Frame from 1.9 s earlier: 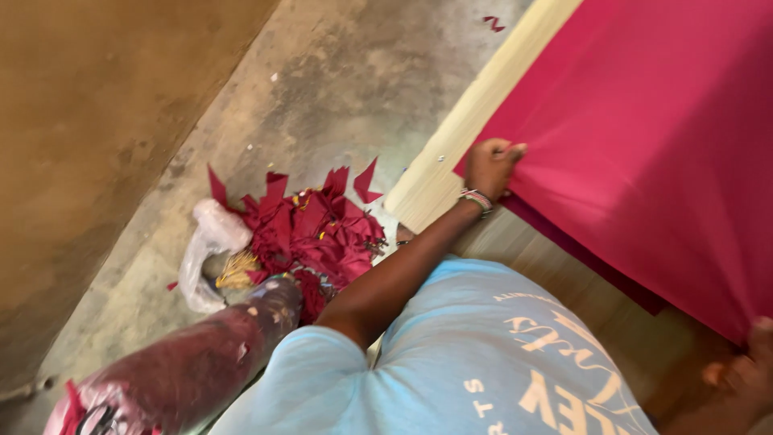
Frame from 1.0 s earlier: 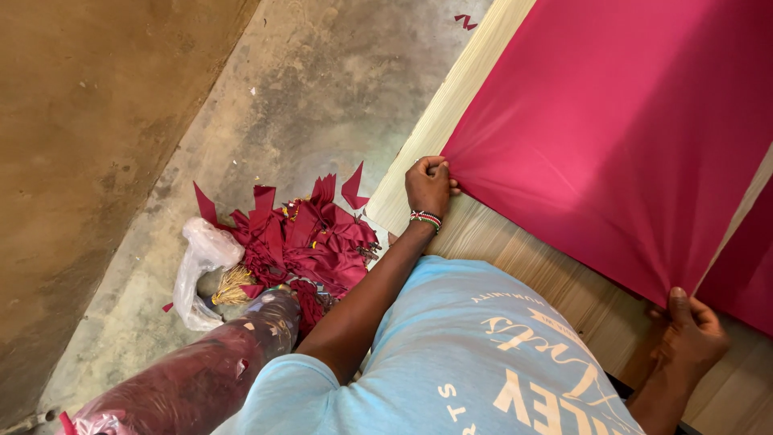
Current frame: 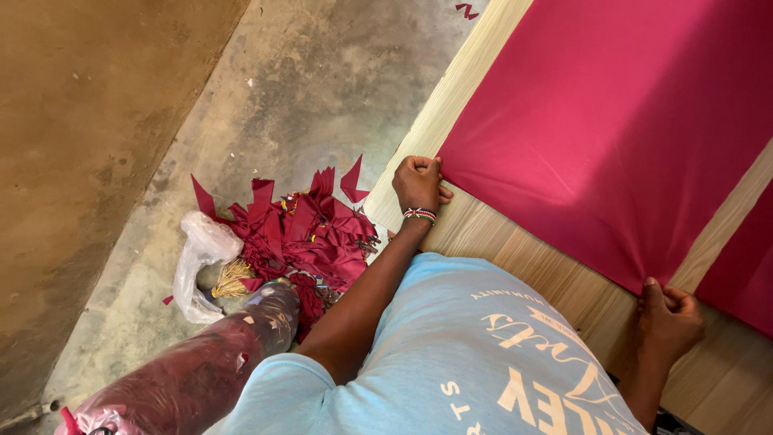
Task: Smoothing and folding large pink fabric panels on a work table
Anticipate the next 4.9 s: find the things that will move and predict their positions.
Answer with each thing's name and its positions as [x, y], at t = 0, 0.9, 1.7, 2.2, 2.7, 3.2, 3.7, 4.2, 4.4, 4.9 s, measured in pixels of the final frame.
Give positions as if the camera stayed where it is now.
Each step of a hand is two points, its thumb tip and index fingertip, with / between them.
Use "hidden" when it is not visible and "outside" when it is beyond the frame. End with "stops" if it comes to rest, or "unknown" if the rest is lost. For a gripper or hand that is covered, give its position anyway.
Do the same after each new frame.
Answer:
pink fabric panel: [610, 121] [692, 120] [692, 111] [730, 61] stops
pink fabric panel: [743, 272] [743, 272] outside outside outside outside outside outside outside [676, 141]
left hand: [439, 157]/[436, 169] [442, 156]/[437, 166] [447, 148]/[448, 150] [477, 155]/[476, 156] [473, 159]/[471, 160] [609, 193]/[603, 194] [675, 217]/[666, 222] [656, 204]/[655, 207] [646, 196]/[647, 201] [516, 140]/[505, 161]
right hand: [652, 278]/[662, 291] [751, 273]/outside outside [761, 286]/[772, 290] outside [713, 217]/[727, 226] [658, 231]/[664, 232] [651, 217]/[659, 219] [658, 214]/[668, 220] [746, 275]/[755, 286]

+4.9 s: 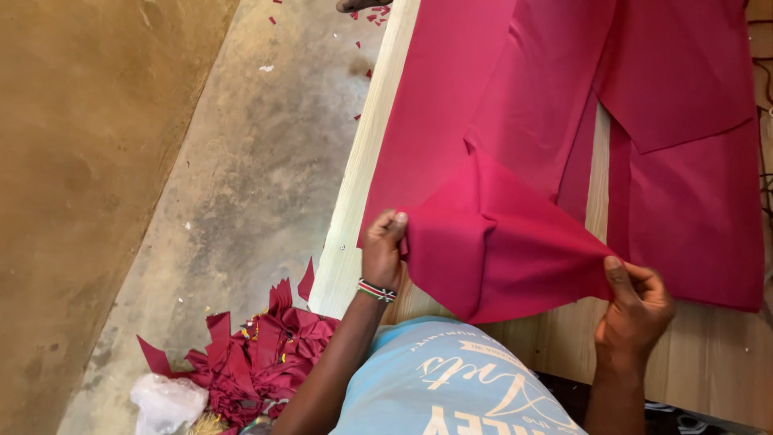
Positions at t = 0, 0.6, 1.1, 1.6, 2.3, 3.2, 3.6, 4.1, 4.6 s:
pink fabric panel: [513, 181] [521, 191] [524, 194] [510, 181] [489, 97] [516, 39] [531, 56] [515, 137] [511, 165]
pink fabric panel: [676, 73] [676, 73] [676, 73] [676, 73] [676, 73] [692, 81] stops
left hand: [406, 215]/[404, 233] [409, 206]/[415, 216] [406, 196]/[412, 208] [336, 197]/[342, 195] [450, 193]/[476, 189] [428, 206]/[464, 183] [475, 208]/[492, 186] [413, 207]/[428, 200] [421, 228]/[436, 233]
right hand: [612, 259]/[624, 265] [678, 265]/[692, 274] [688, 271]/[700, 284] [642, 269]/[662, 270] [521, 157]/[513, 157] [758, 209]/[770, 203] [499, 185]/[498, 187] [616, 237]/[615, 224] [583, 258]/[594, 244]

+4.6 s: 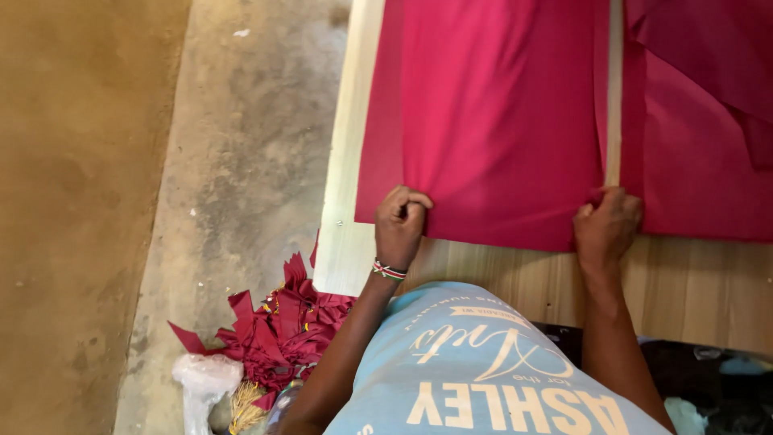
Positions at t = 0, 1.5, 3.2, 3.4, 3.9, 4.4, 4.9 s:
pink fabric panel: [505, 121] [365, 174] [428, 161] stops
pink fabric panel: [713, 54] hidden [693, 26] [687, 24] [538, 30] outside outside
left hand: [412, 205]/[429, 208] [358, 213]/[359, 228] [341, 230]/[344, 231] [351, 217]/[354, 217] [553, 135]/[553, 127] [507, 125]/[493, 111] [593, 52]/[609, 37]
right hand: [591, 209]/[603, 193] [593, 229]/[609, 235] outside [756, 128]/[763, 137] [556, 145]/[564, 147] unknown

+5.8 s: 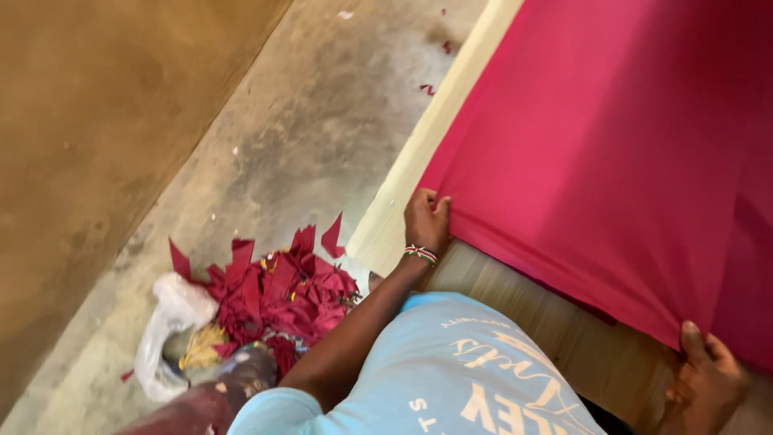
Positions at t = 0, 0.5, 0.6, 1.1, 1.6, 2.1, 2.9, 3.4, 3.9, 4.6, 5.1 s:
pink fabric panel: [604, 157] [578, 163] [577, 166] [568, 164] [562, 172] [564, 178] [582, 153] stops
pink fabric panel: [749, 284] [749, 284] [749, 284] [749, 284] [749, 284] outside outside outside outside [734, 229] [703, 244]
left hand: [448, 200]/[441, 206] [435, 208]/[430, 215] [432, 211]/[430, 215] [419, 211]/[421, 214] [415, 210]/[414, 218] [413, 212]/[404, 216] [420, 209]/[421, 214] [525, 204]/[525, 206] [502, 208]/[501, 213] [432, 200]/[432, 199] [415, 204]/[413, 200]
right hand: [693, 326]/[691, 337] [663, 324]/[665, 337] [658, 325]/[660, 338] [636, 320]/[639, 332] [619, 315]/[625, 327] [678, 311]/[694, 321] [724, 307]/[734, 317] [752, 285]/[758, 281] [662, 286]/[687, 272] [673, 290]/[689, 278] [667, 291]/[684, 278]

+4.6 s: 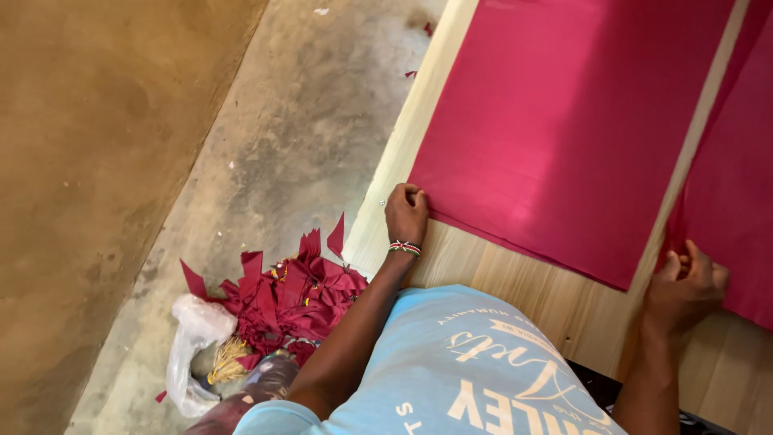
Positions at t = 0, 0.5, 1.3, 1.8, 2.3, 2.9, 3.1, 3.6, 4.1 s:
pink fabric panel: [568, 133] [568, 133] [518, 138] [518, 137] [545, 127] [545, 132] [547, 141] [531, 174] [543, 156]
pink fabric panel: [731, 193] [704, 210] [630, 250] stops
left hand: [421, 194]/[421, 193] [405, 200]/[402, 196] [400, 211]/[394, 203] [401, 209]/[395, 202] [419, 196]/[423, 203] [404, 205]/[411, 208] [403, 201]/[406, 205] [407, 195]/[400, 200] [407, 194]/[401, 202]
right hand: [677, 257]/[693, 243] [672, 258]/[688, 243] [411, 199]/[417, 193] [410, 195]/[410, 191] [420, 210]/[418, 206] [412, 216]/[410, 211] [442, 208]/[443, 202] [623, 275]/[637, 282] [640, 258]/[688, 262]

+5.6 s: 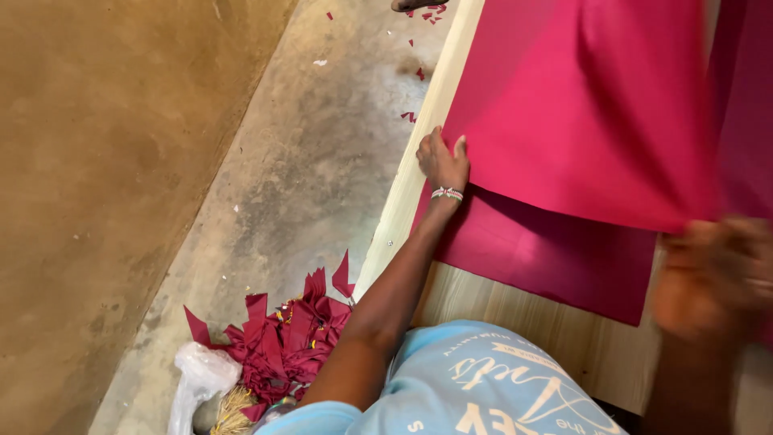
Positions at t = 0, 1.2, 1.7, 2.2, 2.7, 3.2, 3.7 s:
pink fabric panel: [592, 115] [571, 168] [543, 183] [538, 175] [542, 178] [543, 172] [546, 170]
pink fabric panel: [746, 121] [746, 121] [746, 121] [746, 121] [746, 121] [746, 121] outside
left hand: [462, 139]/[439, 127] [471, 224]/[468, 227] [417, 237]/[417, 237] [410, 239]/[412, 245] [408, 237]/[407, 247] [412, 233]/[410, 242] [411, 246]/[410, 246]

